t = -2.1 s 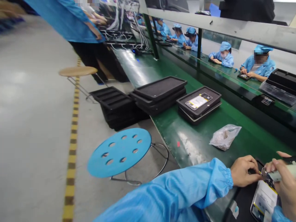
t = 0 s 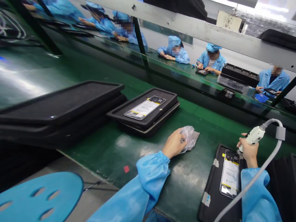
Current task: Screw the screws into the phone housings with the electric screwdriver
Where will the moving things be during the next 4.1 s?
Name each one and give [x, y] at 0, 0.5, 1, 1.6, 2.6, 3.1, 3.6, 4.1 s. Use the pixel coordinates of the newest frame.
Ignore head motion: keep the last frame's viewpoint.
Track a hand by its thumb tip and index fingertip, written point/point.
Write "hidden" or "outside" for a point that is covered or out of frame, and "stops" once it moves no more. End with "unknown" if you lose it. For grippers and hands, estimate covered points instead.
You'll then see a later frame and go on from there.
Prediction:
white electric screwdriver: [253, 137] [252, 138] [270, 142] [246, 146] [242, 148] [241, 148] [268, 145] [278, 148]
left hand: [191, 140]/[189, 140] [190, 138]/[191, 137] [190, 144]/[192, 143] [217, 166]/[219, 167] [218, 164]/[217, 165] [218, 164]/[217, 165] [187, 141]/[190, 140] [189, 137]/[188, 142]
right hand: [240, 137]/[242, 135] [239, 139]/[241, 136] [246, 138]/[251, 134] [222, 146]/[227, 140] [219, 148]/[222, 141] [219, 148]/[223, 140] [246, 140]/[251, 135] [258, 141]/[264, 136]

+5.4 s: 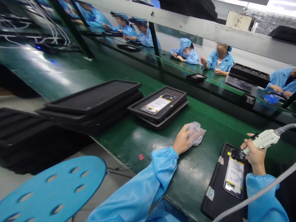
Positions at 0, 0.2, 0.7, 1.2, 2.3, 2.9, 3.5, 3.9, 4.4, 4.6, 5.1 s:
white electric screwdriver: [263, 141] [259, 140] [251, 138] [249, 138] [248, 138] [245, 143] [244, 144] [242, 144] [284, 155] [282, 150] [277, 150]
left hand: [196, 134]/[198, 134] [197, 133]/[197, 135] [190, 139]/[192, 141] [222, 153]/[217, 155] [223, 160]/[220, 160] [223, 160]/[225, 161] [223, 160]/[224, 161] [224, 161]/[223, 159] [188, 130]/[190, 129] [194, 134]/[196, 134] [198, 136]/[197, 138]
right hand: [245, 138]/[250, 135] [242, 138]/[246, 135] [236, 137]/[240, 134] [235, 136]/[240, 134] [234, 137]/[238, 135] [225, 142]/[230, 137] [224, 143]/[229, 137] [222, 142]/[227, 137] [262, 145]/[268, 141] [257, 145]/[262, 139] [255, 146]/[261, 141]

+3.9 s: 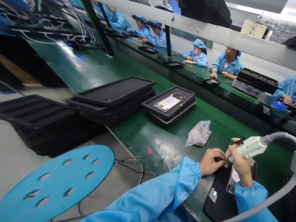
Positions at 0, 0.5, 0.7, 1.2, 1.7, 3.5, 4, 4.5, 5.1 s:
white electric screwdriver: [249, 148] [292, 164] [290, 158] [284, 158] [286, 165] hidden [268, 192] [264, 185] [255, 184]
left hand: [229, 164]/[228, 162] [196, 129]/[198, 129] [200, 134]/[202, 134] [204, 136]/[202, 138] [203, 136]/[204, 136] [230, 186]/[230, 186] [231, 188]/[230, 189] [205, 143]/[206, 142] [203, 138]/[206, 137]
right hand: [229, 144]/[234, 140] [269, 152]/[276, 148] [264, 151]/[269, 146] [261, 152]/[267, 148] [262, 156]/[267, 152] unknown

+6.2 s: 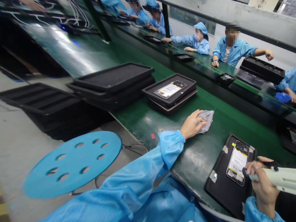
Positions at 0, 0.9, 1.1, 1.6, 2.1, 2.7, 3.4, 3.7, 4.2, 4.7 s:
white electric screwdriver: [279, 178] [276, 180] [276, 179] [274, 179] [272, 177] [271, 170] [267, 168] [263, 168] stops
left hand: [205, 122]/[205, 124] [235, 173]/[230, 168] [234, 172]/[232, 168] [233, 172]/[233, 170] [234, 175]/[231, 171] [212, 135]/[212, 134] [204, 125]/[206, 124] [206, 125]/[206, 124] [204, 124]/[206, 126] [204, 120]/[204, 122]
right hand: [255, 164]/[260, 159] [257, 166]/[262, 162] [256, 166]/[262, 161] [250, 164]/[248, 175] [247, 164]/[245, 175] [247, 162]/[250, 163] [242, 162]/[247, 158] [240, 162]/[245, 160] [241, 162]/[243, 161] [242, 161]/[245, 159]

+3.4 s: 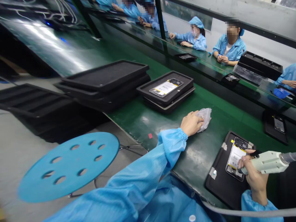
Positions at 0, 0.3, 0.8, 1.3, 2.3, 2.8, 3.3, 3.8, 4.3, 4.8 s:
white electric screwdriver: [265, 163] [262, 163] [263, 163] [262, 162] [273, 175] [272, 174] [274, 174] [274, 174] [281, 175] [276, 169]
left hand: [203, 122]/[204, 122] [204, 123]/[205, 121] [203, 122]/[204, 124] [202, 118]/[202, 119] [233, 171]/[231, 168] [234, 172]/[231, 167] [233, 171]/[233, 169] [233, 170]/[232, 169] [227, 150]/[225, 146] [202, 121]/[204, 117]
right hand: [241, 158]/[246, 154] [239, 158]/[244, 156] [240, 158]/[242, 157] [241, 157]/[244, 155] [253, 162]/[256, 160] [251, 161]/[250, 173] [252, 162]/[252, 171] [252, 162]/[251, 173] [253, 163]/[255, 161] [251, 163]/[254, 157]

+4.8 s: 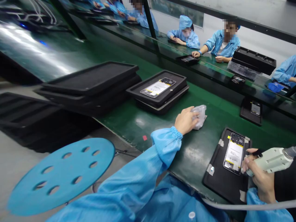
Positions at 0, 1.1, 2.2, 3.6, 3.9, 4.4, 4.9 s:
white electric screwdriver: [271, 161] [271, 168] [277, 169] [268, 167] [269, 166] [272, 169] [271, 170]
left hand: [197, 119]/[200, 115] [198, 121]/[200, 121] [232, 156]/[236, 151] [233, 165]/[238, 156] [233, 165]/[238, 157] [231, 163]/[230, 155] [234, 173]/[232, 168]
right hand: [247, 157]/[250, 151] [247, 162]/[249, 159] [258, 154]/[263, 149] [247, 156]/[248, 161] [245, 155]/[246, 163] [248, 160]/[252, 155] [247, 161]/[252, 154]

